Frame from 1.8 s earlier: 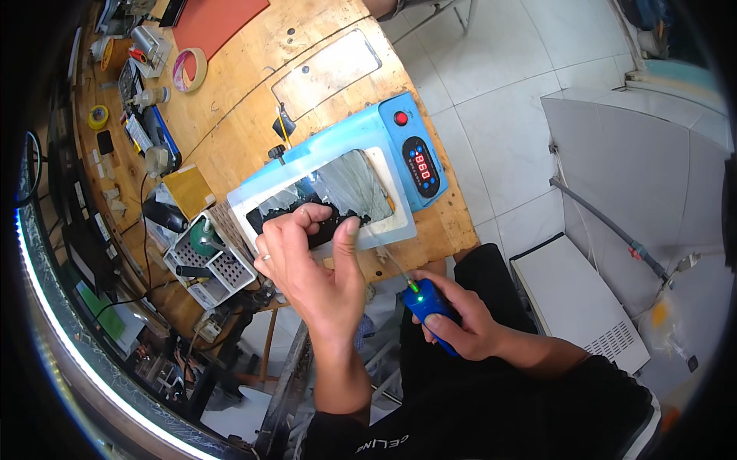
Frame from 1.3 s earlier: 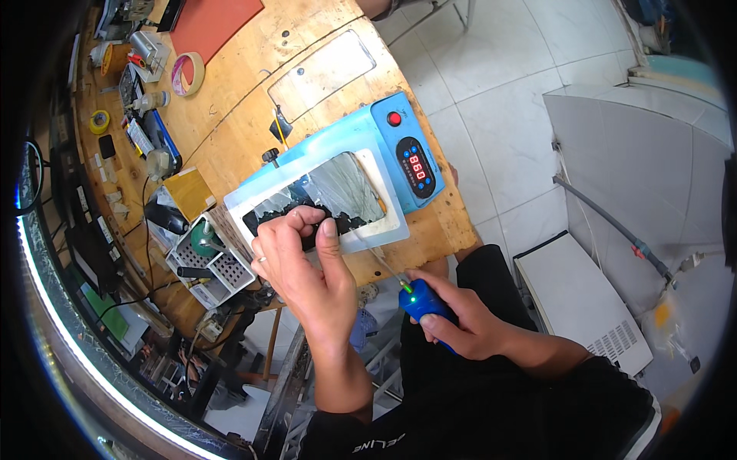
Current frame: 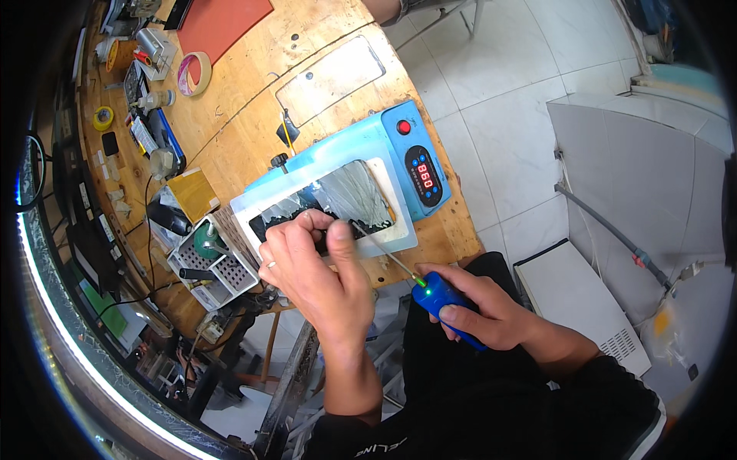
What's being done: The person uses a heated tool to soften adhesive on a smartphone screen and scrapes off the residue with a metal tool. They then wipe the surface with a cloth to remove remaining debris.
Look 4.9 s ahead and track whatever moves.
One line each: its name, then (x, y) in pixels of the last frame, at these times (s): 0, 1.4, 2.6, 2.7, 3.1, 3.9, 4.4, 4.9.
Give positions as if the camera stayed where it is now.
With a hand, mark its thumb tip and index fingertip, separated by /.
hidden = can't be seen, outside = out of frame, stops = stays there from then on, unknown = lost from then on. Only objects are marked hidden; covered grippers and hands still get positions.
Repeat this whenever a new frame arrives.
blue handheld glue remover tool with metal rod: (439, 299) (436, 293) (439, 297) (437, 299) (442, 299) (447, 295) (451, 293) (414, 287)
left hand: (349, 222)/(326, 224) (325, 217)/(313, 197) (357, 208)/(311, 196) (359, 208)/(312, 195) (369, 209)/(310, 195) (377, 212)/(312, 190) (349, 217)/(317, 193) (316, 208)/(312, 192)
right hand: (442, 312)/(420, 268) (437, 308)/(427, 257) (436, 314)/(425, 269) (439, 314)/(426, 270) (441, 314)/(431, 270) (444, 311)/(437, 263) (448, 308)/(438, 262) (413, 300)/(403, 255)

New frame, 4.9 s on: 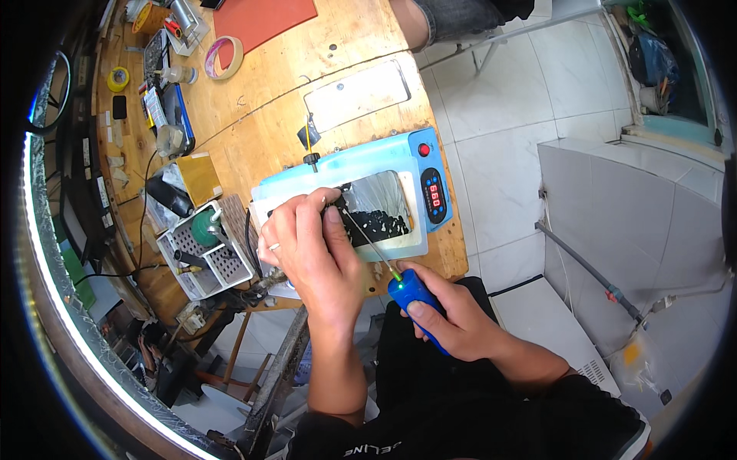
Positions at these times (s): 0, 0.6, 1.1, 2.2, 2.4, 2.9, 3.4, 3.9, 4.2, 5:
blue handheld glue remover tool with metal rod: (411, 296) (411, 297) (408, 301) (421, 300) (413, 302) (395, 297) (393, 300) (410, 295) (422, 299) (439, 300)
left hand: (333, 210)/(333, 194) (339, 209)/(334, 195) (333, 219)/(339, 204) (332, 217)/(332, 200) (317, 214)/(312, 201) (316, 206)/(309, 197) (308, 223)/(304, 205) (346, 203)/(316, 194) (369, 205)/(329, 199) (380, 209)/(332, 197)
right hand: (411, 307)/(402, 266) (407, 307)/(402, 266) (405, 312)/(401, 272) (418, 312)/(414, 271) (410, 314)/(404, 273) (395, 310)/(390, 265) (394, 313)/(389, 274) (410, 309)/(404, 267) (421, 310)/(415, 269) (440, 307)/(426, 272)

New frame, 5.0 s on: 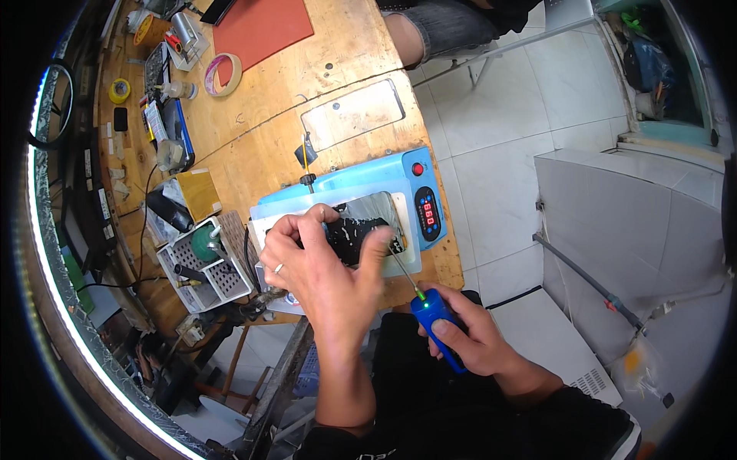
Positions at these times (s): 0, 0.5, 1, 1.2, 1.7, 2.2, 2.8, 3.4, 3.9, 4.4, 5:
blue handheld glue remover tool with metal rod: (434, 315) (447, 326) (431, 362) (464, 309) (503, 260) (519, 250) (513, 251) (513, 232) (509, 227) (507, 224) (480, 294)
left hand: (375, 228)/(328, 216) (308, 251)/(303, 238) (261, 348)/(292, 350) (301, 313)/(293, 299) (398, 316)/(372, 306) (377, 238)/(353, 224) (388, 247)/(352, 223) (395, 239)/(357, 228) (380, 240)/(356, 237) (370, 234)/(359, 241) (371, 328)/(397, 313)
right hand: (435, 323)/(422, 288) (444, 342)/(430, 295) (437, 383)/(402, 341) (463, 328)/(434, 291) (507, 270)/(469, 245) (527, 264)/(484, 243) (518, 255)/(476, 244) (519, 242)/(478, 229) (515, 231)/(473, 221) (513, 229)/(471, 217) (502, 308)/(444, 282)

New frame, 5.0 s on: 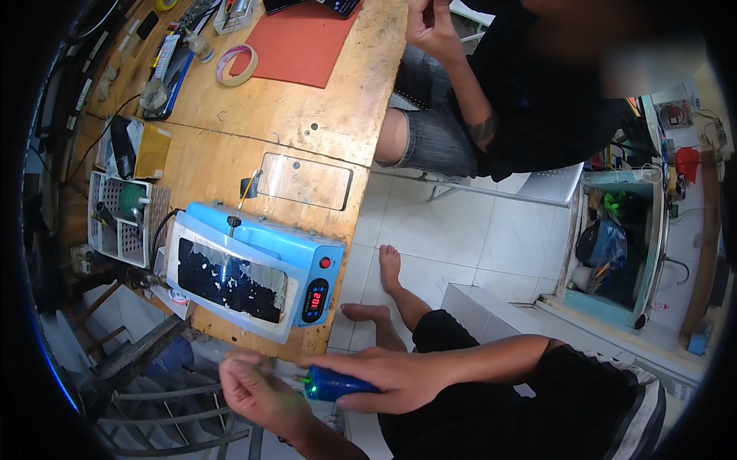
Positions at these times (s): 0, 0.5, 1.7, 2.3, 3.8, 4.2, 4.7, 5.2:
blue handheld glue remover tool with metal rod: (329, 385) (365, 376) (384, 363) (382, 363) (386, 349) (389, 349) stops
left hand: (228, 364)/(254, 363) (195, 349)/(196, 342) (276, 316)/(264, 285) (272, 317)/(261, 285) (277, 301)/(261, 288) (268, 291)/(258, 292) (260, 298)/(258, 294) (267, 299)/(257, 296)
right hand: (343, 404)/(304, 360) (371, 398)/(337, 357) (390, 370)/(358, 343) (387, 373)/(357, 343) (389, 358)/(360, 328) (394, 358)/(363, 329) stops

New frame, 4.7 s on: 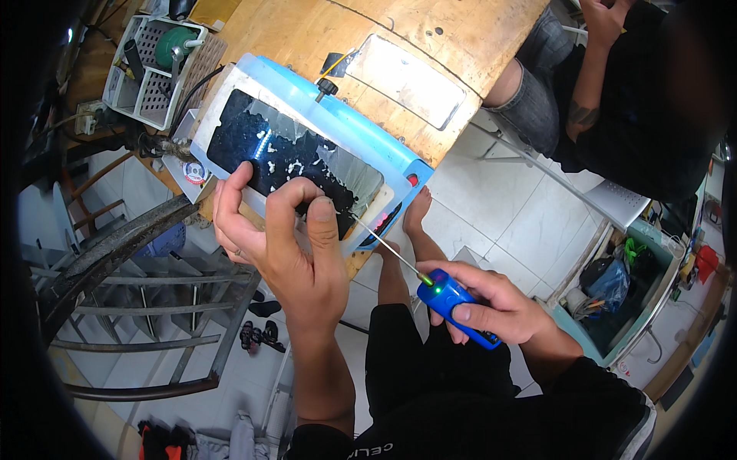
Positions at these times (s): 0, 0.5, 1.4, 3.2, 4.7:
left hand: (321, 200)/(314, 193) (330, 203)/(313, 196) (323, 193)/(308, 191) (353, 198)/(322, 201) (333, 215)/(312, 192)

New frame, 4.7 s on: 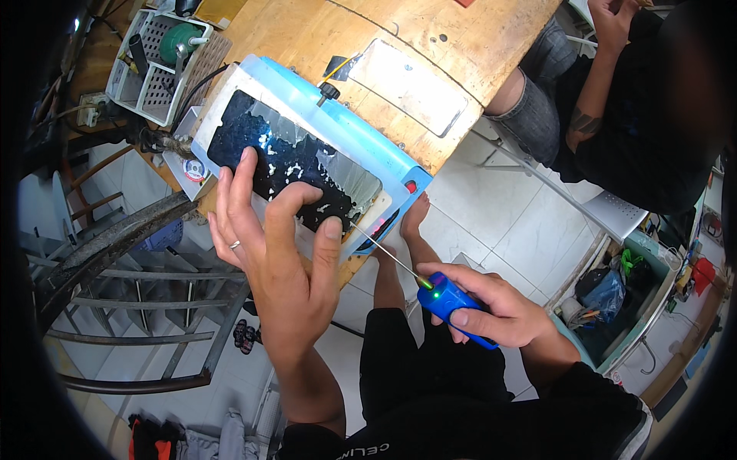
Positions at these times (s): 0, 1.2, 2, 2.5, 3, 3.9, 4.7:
blue handheld glue remover tool with metal rod: (446, 300) (445, 295) (443, 300) (447, 295) (456, 288) (458, 287) (452, 291)
left hand: (330, 219)/(310, 195) (338, 187)/(307, 191) (333, 193)/(299, 198) (345, 193)/(295, 203) (353, 201)/(291, 204) (358, 190)/(297, 197) (341, 199)/(298, 198)
right hand: (450, 319)/(423, 267) (448, 313)/(422, 263) (445, 318)/(423, 266) (449, 314)/(429, 258) (456, 306)/(434, 255) (459, 306)/(436, 254) (454, 309)/(431, 258)

